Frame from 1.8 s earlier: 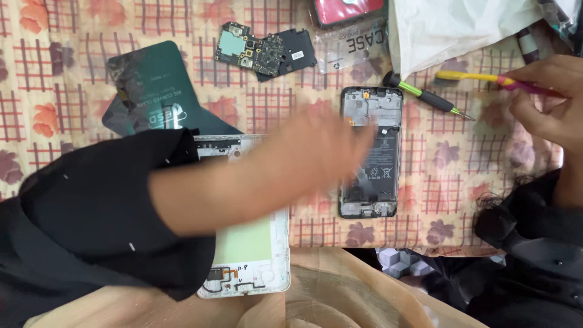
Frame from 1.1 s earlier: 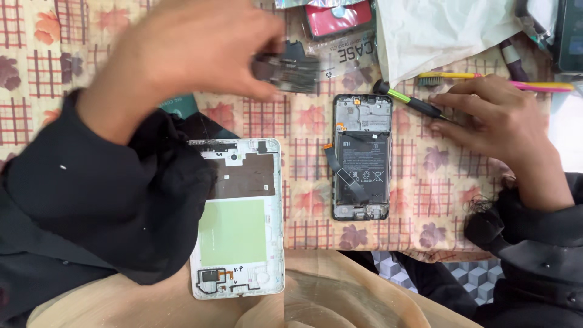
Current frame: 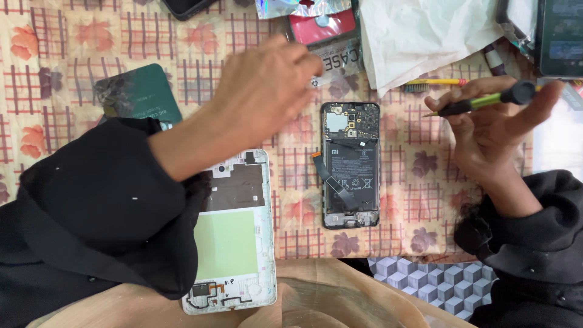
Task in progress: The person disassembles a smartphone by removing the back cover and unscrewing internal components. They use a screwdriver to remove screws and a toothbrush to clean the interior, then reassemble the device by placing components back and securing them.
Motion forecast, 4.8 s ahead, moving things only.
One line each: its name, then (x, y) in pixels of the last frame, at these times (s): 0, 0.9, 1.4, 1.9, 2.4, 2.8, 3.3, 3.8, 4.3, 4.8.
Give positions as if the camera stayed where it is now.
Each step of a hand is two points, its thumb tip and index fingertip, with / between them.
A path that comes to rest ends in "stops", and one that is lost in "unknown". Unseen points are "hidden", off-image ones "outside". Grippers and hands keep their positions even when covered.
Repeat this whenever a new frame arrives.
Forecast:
black and green screwdriver: (480, 102) (472, 103) (469, 107) (462, 120) (456, 125) (454, 131) (446, 143) (448, 142) (452, 141) (474, 117)
left hand: (309, 95)/(306, 69) (305, 109)/(324, 97) (337, 144)/(357, 142) (336, 137)/(351, 126) (336, 142)/(351, 133) (336, 142)/(352, 130) (338, 144)/(324, 146) (343, 151)/(324, 146) (355, 159)/(352, 140) (353, 168)/(351, 137)
right hand: (456, 109)/(546, 84) (443, 112)/(520, 87) (442, 118)/(501, 95) (433, 126)/(487, 119) (429, 127)/(482, 125) (425, 126)/(489, 129) (419, 139)/(471, 141) (427, 137)/(442, 122) (426, 140)/(491, 121) (432, 126)/(501, 104)

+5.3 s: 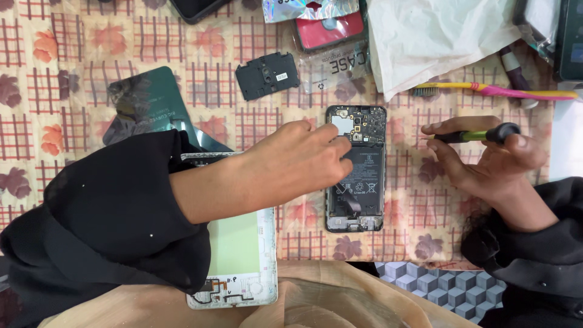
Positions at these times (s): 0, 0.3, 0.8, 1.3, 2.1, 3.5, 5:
black and green screwdriver: (471, 137) (470, 135) (469, 139) (475, 129) (468, 143) (467, 145) (458, 156)
left hand: (312, 163)/(317, 165) (346, 147)/(331, 151) (321, 138)/(326, 143) (295, 160)/(317, 153) (326, 163)/(326, 134) (327, 147)/(318, 138) (329, 146)/(336, 143)
right hand: (435, 144)/(506, 137) (436, 144)/(496, 139) (436, 149)/(490, 141) (435, 139)/(507, 125) (433, 153)/(483, 144) (428, 149)/(480, 138) (423, 155)/(480, 168)

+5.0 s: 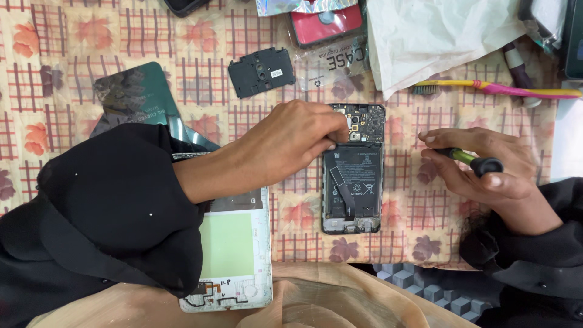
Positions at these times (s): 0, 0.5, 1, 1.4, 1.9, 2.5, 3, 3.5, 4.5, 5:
black and green screwdriver: (462, 158) (463, 160) (459, 165) (451, 150) (452, 162) (449, 167) (449, 169) (455, 169) (449, 161) (453, 159)
left hand: (329, 145)/(336, 142) (319, 137)/(334, 131) (313, 131)/(306, 135) (306, 124)/(323, 130) (326, 144)/(319, 132) (325, 135)/(326, 131) (321, 139)/(305, 142) (328, 143)/(321, 138) (333, 134)/(332, 125) (271, 101)/(266, 49)
right hand: (425, 155)/(487, 171) (426, 152)/(480, 169) (429, 167)/(461, 179) (424, 148)/(474, 160) (425, 173)/(460, 183) (420, 168)/(447, 191) (419, 167)/(452, 196) (421, 177)/(454, 185) (423, 167)/(456, 180) (416, 168)/(463, 171)

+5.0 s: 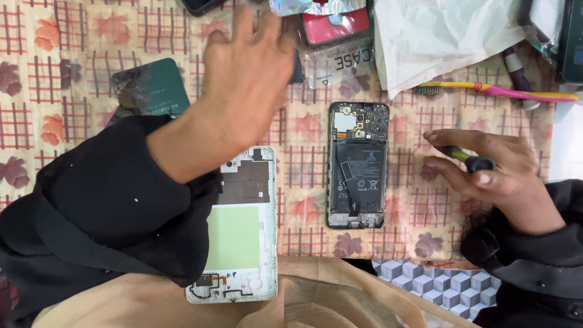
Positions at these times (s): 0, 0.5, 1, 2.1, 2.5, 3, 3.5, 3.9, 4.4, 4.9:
black and green screwdriver: (458, 156) (461, 144) (461, 139) (466, 141) (481, 132) (439, 139) (428, 139) (400, 151) (415, 140) (432, 134)
black motherboard cover plate: (297, 68) (284, 74) (364, 124) (364, 117) (368, 147) (373, 144) (371, 145) (367, 151) (366, 146) (371, 142)
opened smartphone with battery: (357, 165) (357, 165) (357, 165) (359, 161) (358, 189) (362, 184) (360, 186) (359, 184) (361, 187) (370, 185)
left hand: (276, 97)/(271, 44) (275, 94)/(272, 45) (358, 145)/(366, 103) (359, 135)/(364, 107) (360, 162)/(366, 141) (361, 155)/(371, 134) (361, 158)/(370, 136) (346, 173)/(360, 140) (329, 185)/(371, 140) (346, 189)/(373, 135)
right hand: (420, 165)/(469, 167) (429, 149)/(478, 148) (433, 157)/(481, 146) (432, 154)/(477, 144) (445, 145)/(518, 119) (414, 156)/(446, 127) (412, 147)/(454, 138) (389, 171)/(410, 162) (392, 159)/(448, 135) (400, 146)/(473, 119)

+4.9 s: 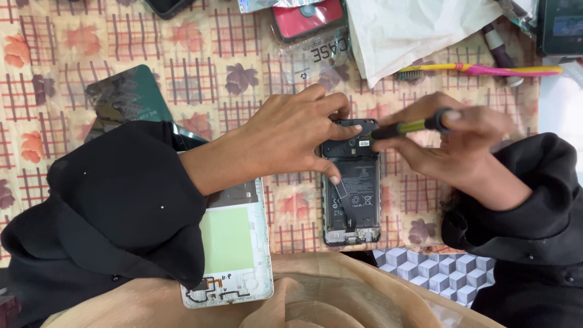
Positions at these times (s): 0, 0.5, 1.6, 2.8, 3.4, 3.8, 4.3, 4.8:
black and green screwdriver: (407, 128) (406, 120) (394, 137) (391, 140) (408, 126) (412, 133) (416, 126) (433, 134)
black motherboard cover plate: (351, 139) (352, 142) (356, 144) (355, 141) (355, 141) (355, 141) (355, 141) (367, 141)
white tablet back cover: (224, 225) (224, 225) (224, 225) (230, 205) (206, 131) (148, 108) stops
left hand: (332, 187)/(354, 132) (332, 179)/(355, 137) (336, 175)/(355, 137) (231, 144)/(292, 61) (298, 161)/(329, 72) (234, 155)/(269, 85) (343, 164)/(344, 113) (341, 164)/(332, 123)
right hand: (380, 141)/(442, 110) (376, 149)/(437, 102) (390, 134)/(418, 134) (384, 152)/(416, 136) (373, 142)/(437, 103) (372, 141)/(442, 114) (382, 137)/(449, 109) (477, 131)/(449, 142)

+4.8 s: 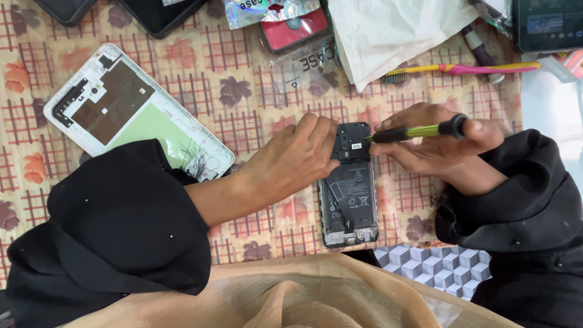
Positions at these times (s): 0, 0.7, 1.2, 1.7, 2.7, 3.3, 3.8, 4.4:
black and green screwdriver: (417, 131) (400, 119) (391, 134) (395, 123) (383, 136) (387, 136) (390, 131) (399, 121)
black motherboard cover plate: (350, 142) (347, 141) (346, 140) (345, 141) (342, 140) (338, 143) stops
left hand: (330, 165)/(318, 126) (330, 162)/(323, 122) (329, 162)/(316, 124) (329, 164)/(333, 117) (331, 164)/(321, 124) (329, 164)/(322, 125) (316, 167)/(321, 128) (312, 157)/(312, 130)
right hand: (458, 127)/(432, 139) (367, 138)/(428, 99) (368, 145)/(415, 120) (378, 138)/(413, 110) (358, 143)/(406, 119) (375, 147)/(412, 133) (363, 144)/(418, 120) (380, 131)/(433, 105)

